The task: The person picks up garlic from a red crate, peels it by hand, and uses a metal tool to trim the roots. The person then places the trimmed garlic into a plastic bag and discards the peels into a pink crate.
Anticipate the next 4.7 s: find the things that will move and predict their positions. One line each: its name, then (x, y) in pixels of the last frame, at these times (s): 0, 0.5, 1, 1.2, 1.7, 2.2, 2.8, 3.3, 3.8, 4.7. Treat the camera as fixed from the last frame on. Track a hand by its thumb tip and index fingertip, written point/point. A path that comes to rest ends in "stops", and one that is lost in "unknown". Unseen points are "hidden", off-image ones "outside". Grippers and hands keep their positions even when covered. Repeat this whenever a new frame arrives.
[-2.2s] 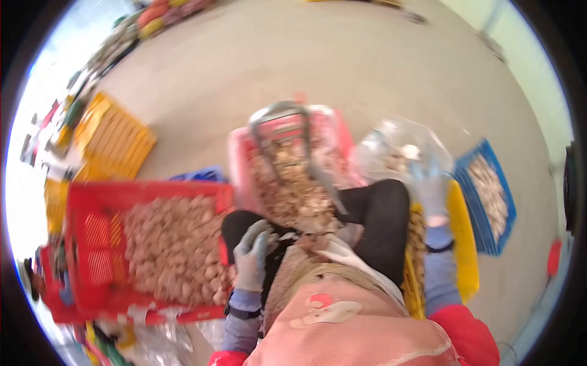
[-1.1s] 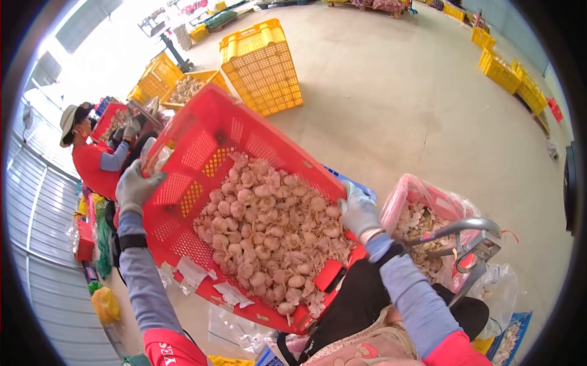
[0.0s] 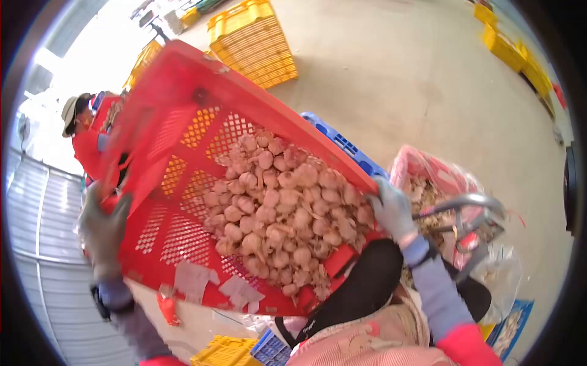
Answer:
metal lever root trimmer: (472, 229) (472, 229) (472, 229) (472, 229) (472, 229) (472, 229) (472, 229) (472, 229) (476, 248) (473, 230)
garlic bulb: hidden hidden hidden hidden hidden hidden hidden (258, 200) (407, 290) (430, 288)
garlic bulb: hidden hidden hidden hidden hidden hidden hidden (263, 239) (386, 313) hidden
left hand: (129, 185)/(112, 170) (155, 154)/(133, 137) (153, 156)/(135, 144) (155, 154)/(133, 141) (189, 144)/(164, 130) (266, 193)/(255, 185) (268, 209)/(258, 195) (243, 211)/(260, 201) (409, 302)/(413, 274) (425, 297)/(434, 274)
right hand: (366, 190)/(370, 179) (346, 176)/(351, 157) (355, 183)/(363, 166) (370, 195)/(377, 180) (400, 267)/(401, 258) (395, 282)/(396, 275) (385, 294)/(386, 285) (430, 313)/(437, 300) (474, 309)/(462, 300) (438, 300)/(446, 286)

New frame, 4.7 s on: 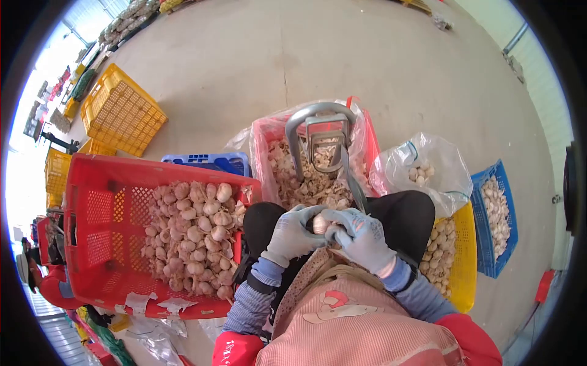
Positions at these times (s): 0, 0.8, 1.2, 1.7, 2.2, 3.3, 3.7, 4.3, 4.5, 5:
garlic bulb: (321, 223) (321, 222) (318, 199) (323, 188) (319, 184) (421, 199) hidden hidden hidden hidden
garlic bulb: hidden hidden (321, 232) (322, 218) (316, 213) (304, 256) (336, 235) (324, 217) (317, 202) (325, 190)
left hand: (327, 233)/(322, 208) (327, 237)/(318, 210) (322, 208)/(320, 186) (329, 197)/(326, 178) (325, 194)/(321, 176) (291, 223)/(311, 221) (325, 237)/(333, 213) (323, 229)/(317, 200) (323, 212)/(311, 185) (330, 196)/(324, 178)
right hand: (335, 230)/(333, 212) (329, 228)/(331, 203) (349, 207)/(353, 193) (363, 217)/(355, 211) (349, 203)/(358, 188) (430, 203)/(422, 194) (361, 246)/(360, 219) (349, 223)/(361, 197) (349, 209)/(356, 200) (359, 223)/(361, 213)

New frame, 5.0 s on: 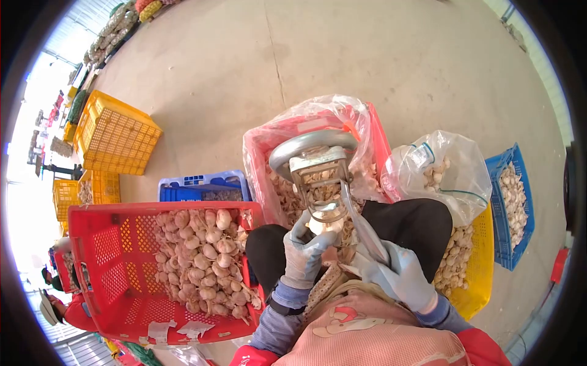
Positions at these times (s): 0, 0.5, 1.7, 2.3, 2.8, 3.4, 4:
garlic bulb: (326, 224) (324, 223) (347, 276) (345, 275) (339, 284) (341, 279) (451, 220)
left hand: (332, 233)/(325, 208) (330, 235)/(323, 209) (355, 284)/(342, 259) (347, 318)/(333, 312) (327, 296)/(334, 264) (349, 285)/(334, 263) (346, 280)/(334, 255)
right hand: (364, 266)/(368, 249) (373, 269)/(370, 259) (367, 276)/(354, 262) (361, 262)/(346, 276) (366, 276)/(360, 264) (352, 270)/(346, 266) (466, 219)/(460, 208)

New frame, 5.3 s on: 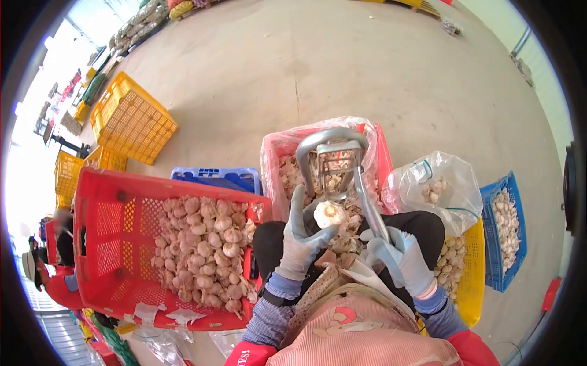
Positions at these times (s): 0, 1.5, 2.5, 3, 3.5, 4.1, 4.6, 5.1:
garlic bulb: (329, 215) (342, 257) (323, 266) (327, 264) (327, 257) (362, 252) (325, 222) (335, 211)
left hand: (336, 231)/(300, 188) (342, 253)/(343, 239) (321, 270)/(321, 247) (324, 274)/(326, 250) (324, 265)/(323, 243) (326, 256)/(318, 225) (329, 235)/(318, 212) (329, 220)/(333, 207)
right hand: (373, 241)/(367, 240) (350, 273)/(356, 268) unknown

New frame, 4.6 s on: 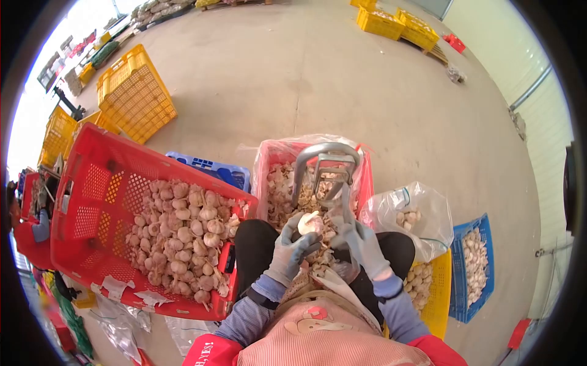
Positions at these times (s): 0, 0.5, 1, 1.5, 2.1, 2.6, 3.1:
garlic bulb: (310, 224) (321, 216) (384, 234) hidden hidden hidden hidden
garlic bulb: hidden hidden hidden hidden (298, 231) (311, 221) (314, 258)
left hand: (312, 236)/(304, 215) (315, 222)/(319, 213) (338, 266)/(336, 234) (218, 210)/(198, 202) (295, 240)/(288, 209) (320, 232)/(298, 194) (320, 272)/(314, 241)
right hand: (343, 231)/(342, 224) (342, 229)/(349, 217) (389, 238)/(387, 228) (381, 225)/(383, 214) (377, 251)/(360, 243) (342, 236)/(357, 219) (338, 268)/(343, 253)

